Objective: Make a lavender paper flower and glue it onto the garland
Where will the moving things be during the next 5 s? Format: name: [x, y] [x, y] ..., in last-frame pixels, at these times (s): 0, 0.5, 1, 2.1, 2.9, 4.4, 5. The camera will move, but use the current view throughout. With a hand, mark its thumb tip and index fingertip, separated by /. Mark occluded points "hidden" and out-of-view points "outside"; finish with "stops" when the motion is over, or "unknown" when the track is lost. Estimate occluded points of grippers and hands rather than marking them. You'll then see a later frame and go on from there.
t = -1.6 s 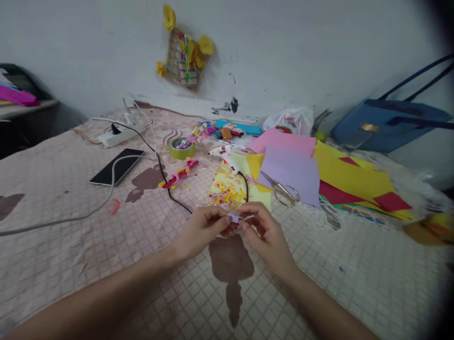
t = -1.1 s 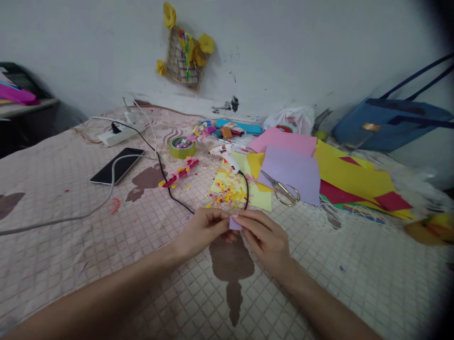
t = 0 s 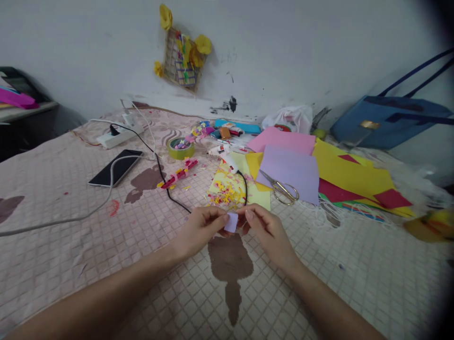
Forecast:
right hand: [246, 213]/[236, 216] [242, 222]/[233, 212] [243, 224]/[232, 215] [242, 229]/[228, 221] [246, 222]/[232, 211] [242, 224]/[237, 212] [245, 225]/[231, 218]

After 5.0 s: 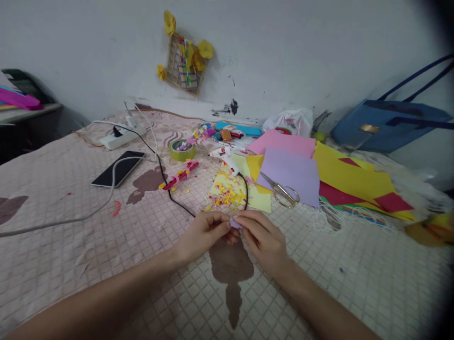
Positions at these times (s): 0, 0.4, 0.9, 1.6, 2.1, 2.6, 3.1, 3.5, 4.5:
left hand: [237, 225]/[238, 233] [234, 222]/[235, 228] [235, 224]/[238, 230] [234, 224]/[236, 230] [235, 223]/[232, 231] [234, 219]/[230, 231] [233, 220]/[228, 233] [229, 212]/[230, 223] [230, 215]/[230, 223]
right hand: [245, 227]/[232, 220] [247, 229]/[229, 220] [247, 221]/[237, 220] [242, 222]/[241, 225] [243, 217]/[241, 228] [237, 222]/[239, 232] [237, 223]/[238, 233] [239, 229]/[227, 221] [239, 226]/[228, 224]

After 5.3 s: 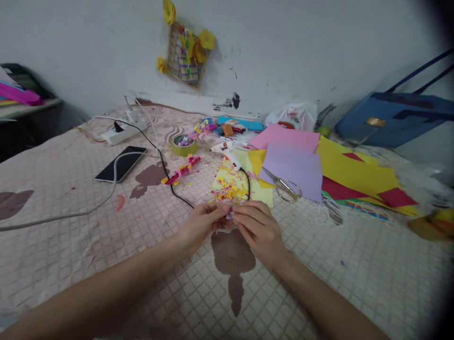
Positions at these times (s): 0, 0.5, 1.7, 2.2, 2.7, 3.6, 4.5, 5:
small folded lavender paper: [230, 214] [233, 216] [235, 229] [234, 221] [234, 217] stops
left hand: [230, 207]/[231, 213] [233, 212]/[236, 216] [240, 218]/[235, 227] [236, 213]/[232, 222] [236, 213]/[233, 222] [240, 219]/[238, 224] [239, 221]/[234, 224] [237, 219]/[233, 223]
right hand: [238, 221]/[227, 219] [243, 211]/[241, 219] [238, 219]/[242, 228] [245, 221]/[239, 210] [241, 221]/[237, 223] [238, 217]/[239, 220] [237, 216]/[243, 225] [237, 216]/[242, 225]

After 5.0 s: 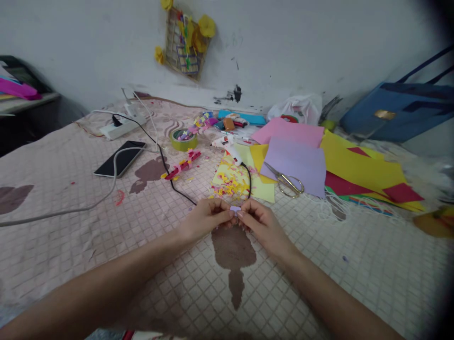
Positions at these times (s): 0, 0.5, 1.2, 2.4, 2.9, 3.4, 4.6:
right hand: [238, 212]/[242, 220] [239, 211]/[242, 218] [241, 215]/[231, 211] [244, 206]/[238, 209] [240, 211]/[241, 218] [240, 211]/[242, 218] [238, 213]/[243, 222]

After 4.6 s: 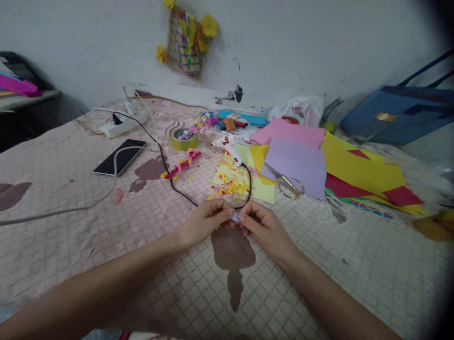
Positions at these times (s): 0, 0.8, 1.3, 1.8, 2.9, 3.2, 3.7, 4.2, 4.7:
left hand: [237, 211]/[233, 221] [237, 205]/[234, 220] [238, 211]/[235, 218] [237, 209]/[233, 217] [241, 216]/[240, 226] [241, 217]/[242, 226] [242, 217]/[240, 223] [239, 216]/[240, 213] [239, 217]/[240, 213]
right hand: [238, 214]/[243, 223] [240, 217]/[241, 224] [243, 219]/[236, 211] [243, 211]/[242, 220] [243, 210]/[242, 220] stops

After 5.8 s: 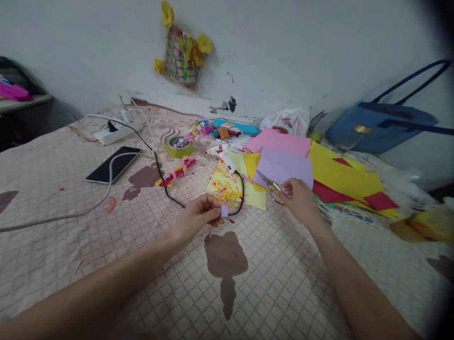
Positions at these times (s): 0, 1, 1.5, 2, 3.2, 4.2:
small folded lavender paper: [224, 211] [220, 193] [217, 191] [219, 193] [221, 195] [222, 197]
gold-handled scissors: [275, 188] [248, 218] [235, 225] stops
left hand: [224, 210]/[220, 208] [219, 194]/[218, 189] [216, 193]/[216, 192] [219, 196]/[219, 194] [225, 197]/[223, 200] [226, 200]/[223, 200]
right hand: [277, 191]/[283, 189] [267, 214]/[239, 233] [248, 218]/[231, 250] [248, 215]/[232, 249] [250, 216]/[236, 247] [245, 225]/[237, 253]

